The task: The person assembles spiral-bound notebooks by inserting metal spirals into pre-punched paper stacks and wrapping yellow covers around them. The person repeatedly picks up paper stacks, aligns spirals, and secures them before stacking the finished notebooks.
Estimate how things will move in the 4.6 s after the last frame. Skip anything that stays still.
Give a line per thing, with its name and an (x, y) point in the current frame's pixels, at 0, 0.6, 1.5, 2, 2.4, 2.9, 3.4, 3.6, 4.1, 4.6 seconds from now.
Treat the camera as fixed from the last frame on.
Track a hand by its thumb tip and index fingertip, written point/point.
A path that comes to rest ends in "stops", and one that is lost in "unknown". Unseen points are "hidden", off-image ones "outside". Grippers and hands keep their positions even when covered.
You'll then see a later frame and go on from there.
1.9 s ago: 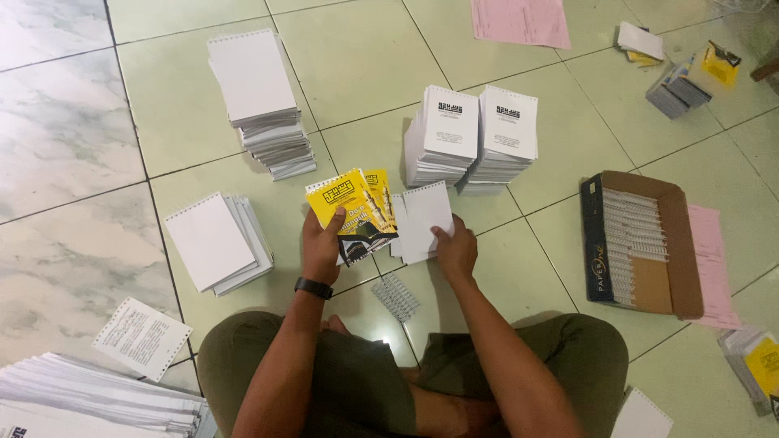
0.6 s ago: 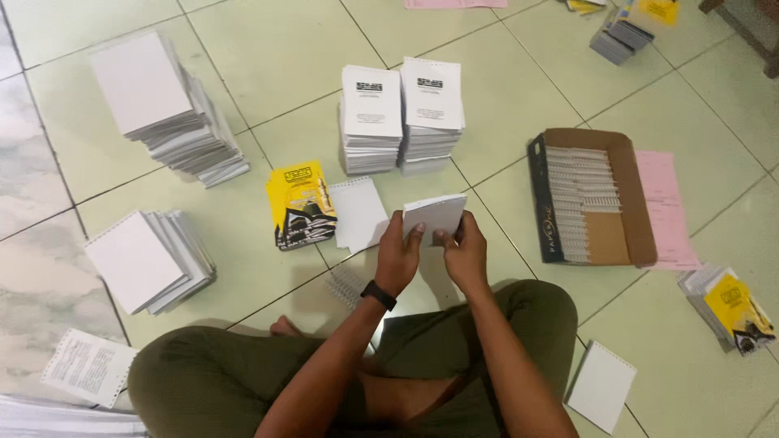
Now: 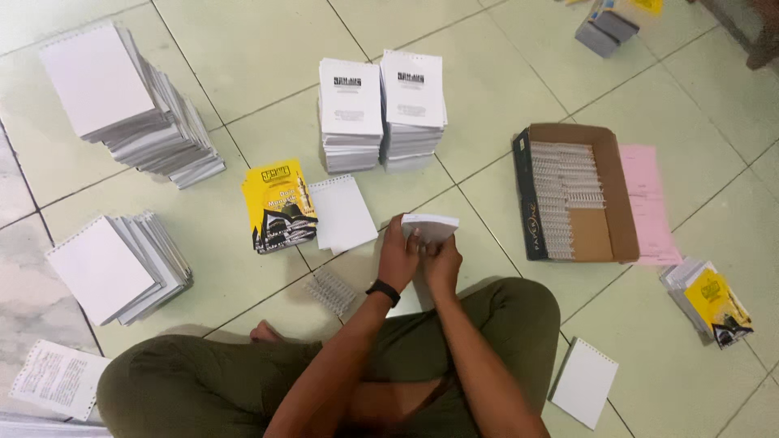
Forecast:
white punched paper pad: (428, 229) (324, 222) (261, 223) (306, 253) (331, 287) (331, 296) (329, 297) (328, 298) (336, 302) (337, 303)
white metal binding spiral: hidden hidden (335, 282) (380, 263) (405, 250) (367, 264) (365, 262) (363, 262) (366, 266) (365, 269)
left hand: (415, 230)/(410, 216) (315, 217)/(292, 200) (252, 218)/(242, 216) (299, 240)/(295, 228) (343, 274)/(340, 252) (339, 280)/(344, 266) (342, 280)/(345, 260) (340, 278)/(347, 262) (342, 287)/(352, 268) (341, 288)/(354, 268)
right hand: (430, 244)/(434, 239) (365, 276)/(375, 235) (348, 284)/(350, 277) (380, 263)/(369, 256) (394, 257)/(395, 233) (359, 265)/(362, 248) (357, 268)/(363, 253) (356, 266)/(361, 253) (358, 275)/(363, 263) (352, 281)/(358, 268)

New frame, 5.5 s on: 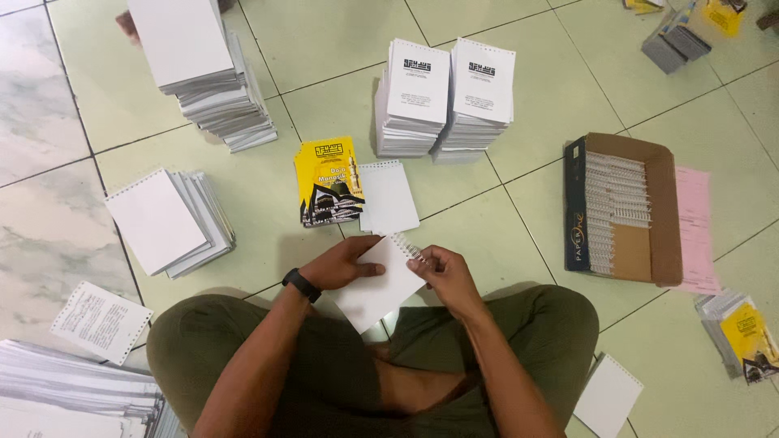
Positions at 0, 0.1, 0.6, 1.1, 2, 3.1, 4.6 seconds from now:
white punched paper pad: (377, 282) (379, 283) (384, 292) (388, 298) (382, 292) (376, 285) (377, 276)
white metal binding spiral: (410, 252) (412, 252) (419, 257) (422, 270) (416, 259) (409, 252) (413, 247)
left hand: (389, 266)/(400, 250) (390, 267)/(400, 252) (392, 277)/(402, 261) (397, 283)/(411, 260) (393, 275)/(405, 256) (387, 266)/(393, 249) (386, 261)/(387, 246)

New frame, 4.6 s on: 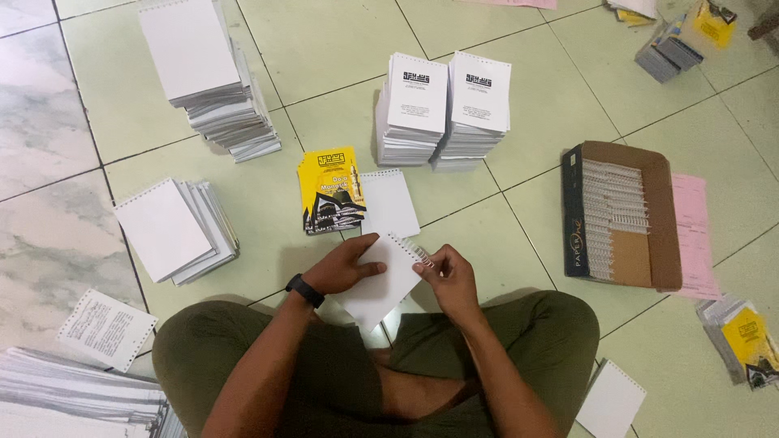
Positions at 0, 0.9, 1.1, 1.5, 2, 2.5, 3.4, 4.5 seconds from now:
white punched paper pad: (379, 281) (402, 258) (398, 258) (397, 260) (402, 267) (402, 267) (408, 272) (408, 271)
white metal binding spiral: (414, 253) (423, 298) (418, 309) (416, 307) (419, 307) (419, 307) (418, 299) (428, 299)
left hand: (388, 266)/(389, 251) (400, 267)/(406, 271) (398, 271)/(402, 277) (397, 271)/(403, 273) (401, 269)/(408, 272) (401, 269)/(409, 272) (400, 276)/(408, 272) (392, 271)/(408, 275)
right hand: (418, 265)/(426, 264) (447, 279)/(445, 279) (449, 283)/(442, 287) (437, 283)/(431, 282) (446, 288)/(440, 285) (432, 288)/(428, 280) (416, 305)/(424, 282) (444, 290)/(453, 284)

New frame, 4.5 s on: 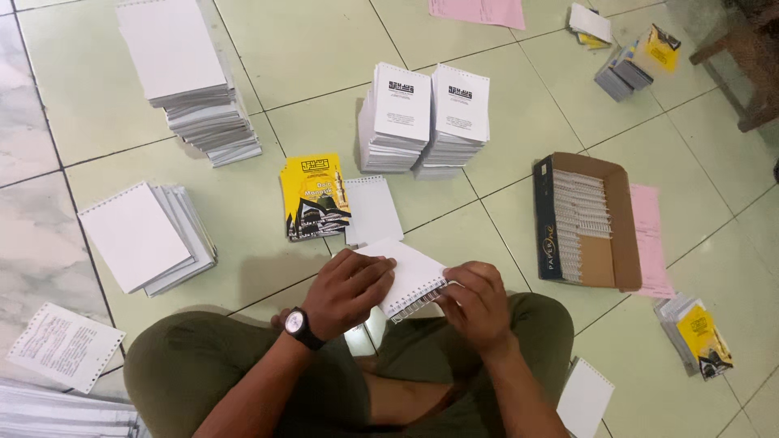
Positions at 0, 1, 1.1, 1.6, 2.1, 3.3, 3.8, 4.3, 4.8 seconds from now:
white punched paper pad: (400, 276) (400, 300) (396, 300) (382, 303) (382, 310) (132, 224) (141, 225) stops
white metal binding spiral: (419, 303) (422, 276) (423, 272) (408, 269) (410, 272) hidden hidden hidden hidden
left hand: (385, 276)/(403, 279) (394, 299)/(404, 282) (393, 296)/(405, 272) (380, 293)/(395, 261) (384, 300)/(396, 279) (118, 211)/(90, 207) (174, 228)/(149, 219) (349, 314)/(338, 300) (439, 219)/(412, 194)
right hand: (434, 294)/(443, 288) (423, 280)/(417, 273) (416, 276)/(418, 267) (397, 280)/(397, 265) (397, 280)/(401, 271) (407, 275)/(412, 266) (393, 230)/(408, 222) (385, 235)/(400, 221) (464, 185)/(468, 170)

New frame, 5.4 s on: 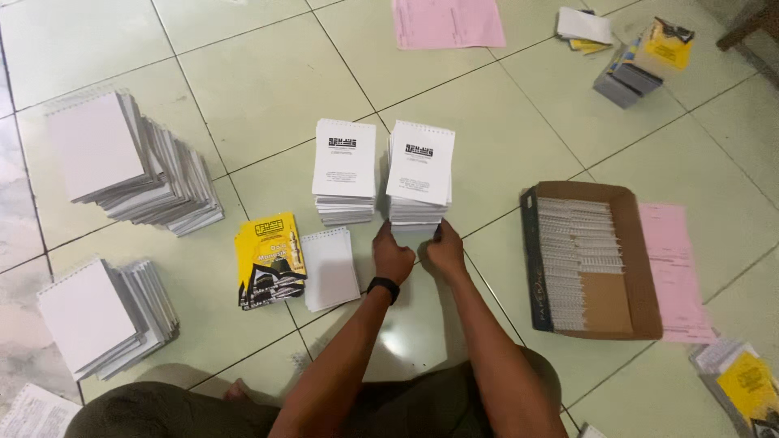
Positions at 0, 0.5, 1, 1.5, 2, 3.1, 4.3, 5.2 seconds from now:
tall stack of printed pages: (420, 173) (441, 221) (452, 234) (452, 218) stops
left hand: (407, 247)/(392, 217) (395, 254)/(399, 245) (446, 217)/(421, 204) (436, 264)/(457, 215) (443, 253)/(452, 216) (447, 248)/(451, 214) stops
right hand: (431, 245)/(432, 220) (485, 249)/(472, 249) (493, 204)/(467, 210) (520, 252)/(484, 247) (516, 265)/(486, 255) (483, 273)/(480, 259) (477, 273)/(479, 258) (476, 274)/(489, 254)

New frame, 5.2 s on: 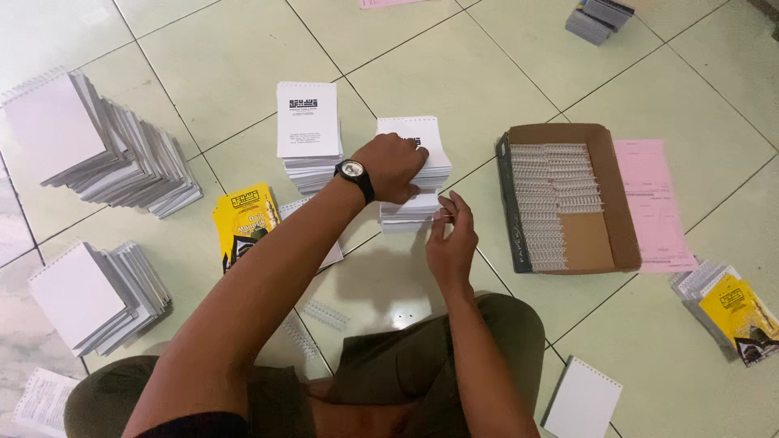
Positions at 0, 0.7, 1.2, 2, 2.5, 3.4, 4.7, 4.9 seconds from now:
left hand: (414, 192)/(415, 158) (413, 194)/(415, 158) (414, 190)/(414, 158) (413, 191)/(413, 159) (414, 190)/(414, 158) (412, 210)/(421, 155) (406, 201)/(421, 181) (398, 220)/(420, 177)
right hand: (440, 215)/(452, 195) (398, 209)/(401, 204) (380, 224)/(375, 203) (377, 228)/(378, 202) (377, 226)/(377, 199) (455, 173)/(453, 175) (469, 221)/(491, 222) (466, 214)/(481, 202)

